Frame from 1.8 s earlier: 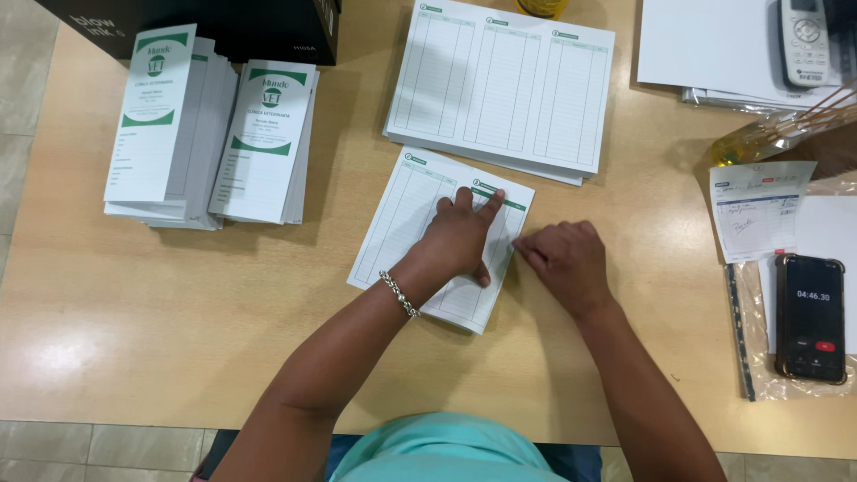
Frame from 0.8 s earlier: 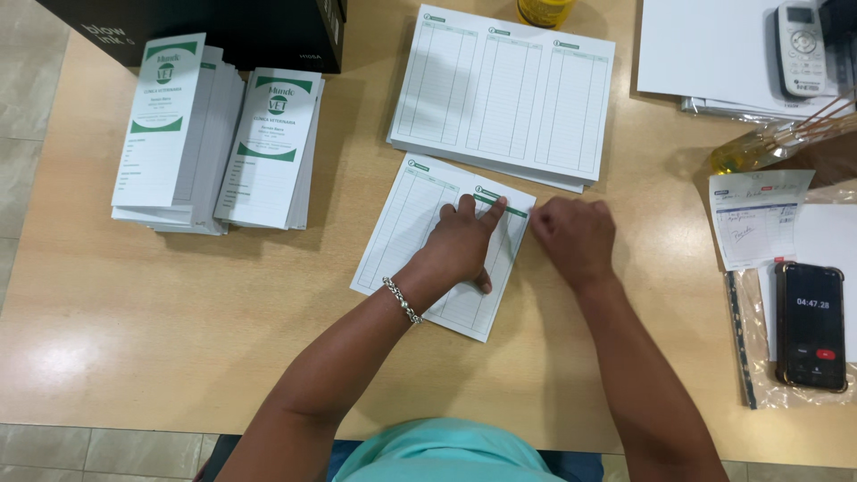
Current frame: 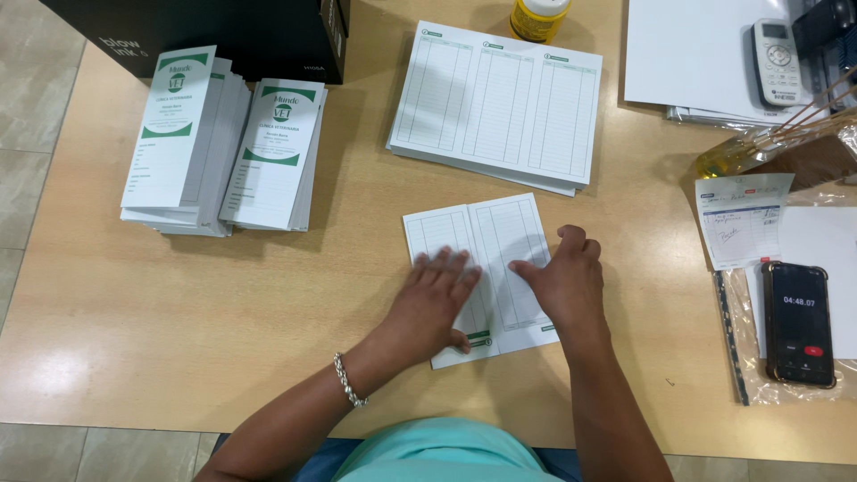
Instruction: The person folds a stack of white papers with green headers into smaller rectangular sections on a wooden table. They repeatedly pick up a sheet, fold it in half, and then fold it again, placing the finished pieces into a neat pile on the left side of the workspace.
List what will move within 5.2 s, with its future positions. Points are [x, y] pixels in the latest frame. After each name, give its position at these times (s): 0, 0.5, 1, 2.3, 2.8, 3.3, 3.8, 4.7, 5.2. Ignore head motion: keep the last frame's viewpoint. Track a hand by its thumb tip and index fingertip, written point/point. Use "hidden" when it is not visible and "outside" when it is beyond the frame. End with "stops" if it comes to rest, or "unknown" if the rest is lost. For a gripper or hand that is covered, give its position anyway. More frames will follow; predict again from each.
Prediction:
white and green brochure sheet: [482, 278] [484, 278] [442, 308] [475, 268] [479, 276] [478, 268] stops
left hand: [469, 346]/[477, 271] [469, 349]/[474, 265] [433, 275]/[427, 242] [433, 328]/[463, 288] [441, 316]/[452, 304] [482, 319]/[466, 241] [508, 323]/[493, 231] stops
right hand: [520, 263]/[565, 236] [537, 228]/[512, 253] [473, 275]/[477, 241] [521, 326]/[514, 315] [470, 254]/[455, 231] [468, 257]/[452, 232] [517, 227]/[509, 203] [524, 222]/[510, 206] [524, 220]/[511, 207]

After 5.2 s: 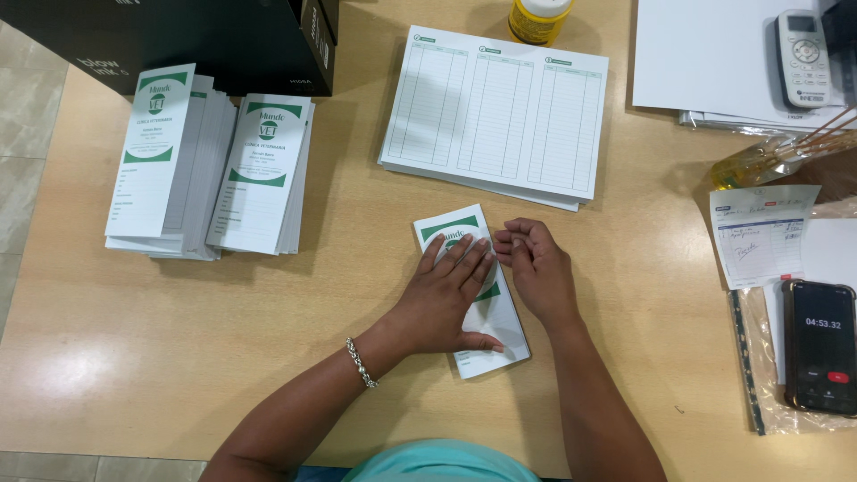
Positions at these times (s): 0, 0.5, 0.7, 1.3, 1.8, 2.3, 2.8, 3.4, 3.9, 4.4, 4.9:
white and green brochure sheet: [471, 291] [470, 290] [470, 291] [470, 290] [470, 289] [469, 289] [474, 268] [458, 253] [458, 254] [463, 273] [467, 274]
left hand: [505, 353]/[491, 257] [505, 350]/[491, 256] [503, 352]/[492, 256] [503, 351]/[491, 256] [507, 349]/[491, 254] [508, 349]/[492, 253] [491, 277]/[450, 237] [462, 291]/[426, 271] [468, 293]/[425, 266] [478, 296]/[468, 248] [462, 293]/[470, 251]
right hand: [521, 242]/[507, 227] [516, 243]/[502, 229] [515, 244]/[501, 229] [515, 246]/[501, 232] [516, 247]/[500, 233] [514, 247]/[500, 233] [530, 282]/[516, 269] [479, 320]/[473, 288] [568, 259]/[568, 241] [530, 245]/[539, 247] [473, 348]/[480, 348]

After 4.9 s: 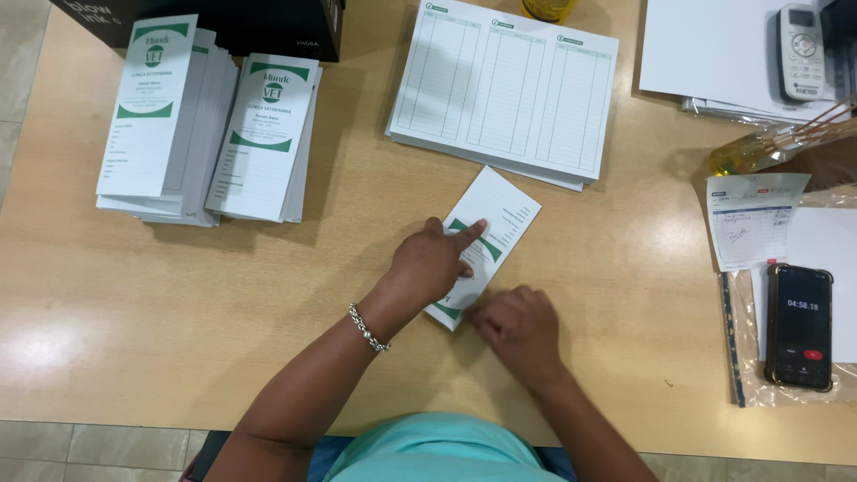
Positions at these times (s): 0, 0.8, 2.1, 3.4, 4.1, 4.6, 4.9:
white and green brochure sheet: [473, 248] [470, 249] [314, 108] [264, 134] [255, 140] stops
left hand: [469, 266]/[476, 225] [467, 267]/[474, 227] [270, 168]/[258, 133] [309, 185]/[262, 138] [568, 180]/[570, 156] [568, 165]/[566, 159] [574, 118]/[569, 120]
right hand: [476, 321]/[484, 321] [546, 209]/[555, 216] [470, 247]/[459, 251] [502, 230]/[491, 233] [600, 198]/[601, 172] [607, 200]/[609, 163] [614, 196]/[624, 158]

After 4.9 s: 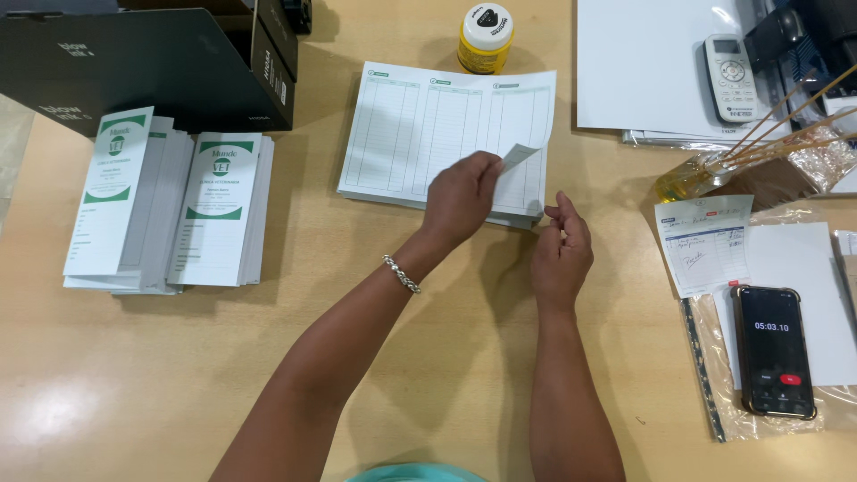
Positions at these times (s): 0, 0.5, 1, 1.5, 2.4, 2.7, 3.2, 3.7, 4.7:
white and green brochure sheet: [450, 138] [426, 187] [413, 284] [410, 300] [397, 306] stops
left hand: [499, 165]/[500, 166] [372, 200]/[380, 218] [331, 300]/[336, 301] [328, 292]/[320, 306] [425, 416]/[448, 357] [424, 412]/[448, 356] [422, 391]/[446, 355] stops
right hand: [555, 233]/[561, 196] [519, 242]/[600, 203] [492, 357]/[487, 350] [491, 344]/[489, 359] [478, 286]/[471, 264] stops

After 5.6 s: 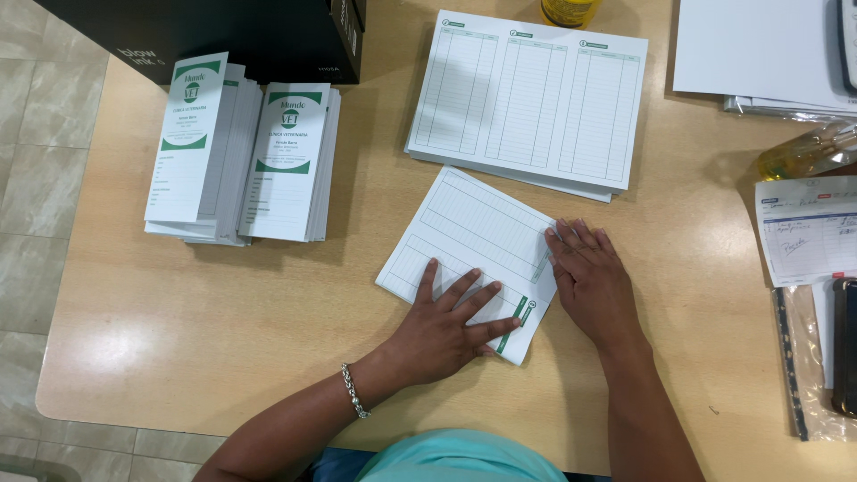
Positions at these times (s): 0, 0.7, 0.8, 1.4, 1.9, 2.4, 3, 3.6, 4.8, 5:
white and green brochure sheet: [473, 265] [474, 265] [473, 262] [466, 264] [480, 277] [481, 278] [480, 280] [480, 280] [488, 289] [490, 292]
left hand: [493, 352]/[518, 319] [500, 384]/[520, 318] [509, 388]/[522, 311] [503, 330]/[534, 261] [548, 311]/[531, 235] [544, 319]/[532, 238] [526, 328]/[528, 235] [523, 324]/[529, 238] [507, 388]/[516, 354] [503, 375]/[507, 354]
right hand: [554, 259]/[545, 234] [556, 257]/[547, 233] [559, 258]/[553, 234] [548, 319]/[544, 305] [569, 304]/[571, 311] [572, 260]/[582, 265] [574, 245]/[579, 247] [522, 396]/[537, 397] [585, 245]/[594, 230] [524, 289]/[583, 245]

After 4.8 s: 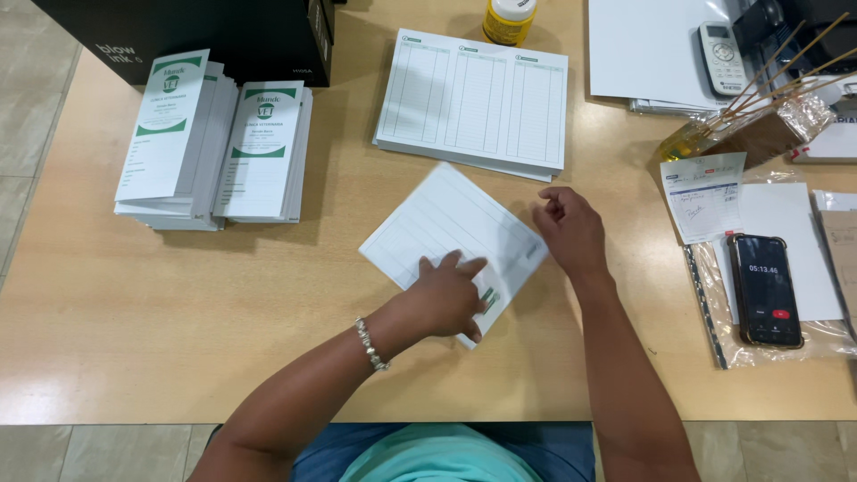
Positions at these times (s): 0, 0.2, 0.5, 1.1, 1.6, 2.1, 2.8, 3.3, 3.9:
white and green brochure sheet: [455, 253] [457, 255] [453, 263] [449, 269] [436, 267] [413, 258] [438, 256] stops
left hand: [478, 340]/[484, 312] [474, 327]/[476, 311] [457, 320]/[433, 245] [461, 318]/[447, 248] [414, 235]/[403, 223] [456, 246]/[469, 241] [470, 265]/[445, 207] stops
right hand: [535, 211]/[542, 200] [487, 249]/[533, 210] [486, 254]/[529, 236] [473, 261]/[452, 248] [422, 293]/[411, 272] [459, 258]/[491, 214] [476, 264]/[474, 257] [472, 236]/[466, 224] [472, 234]/[467, 224]

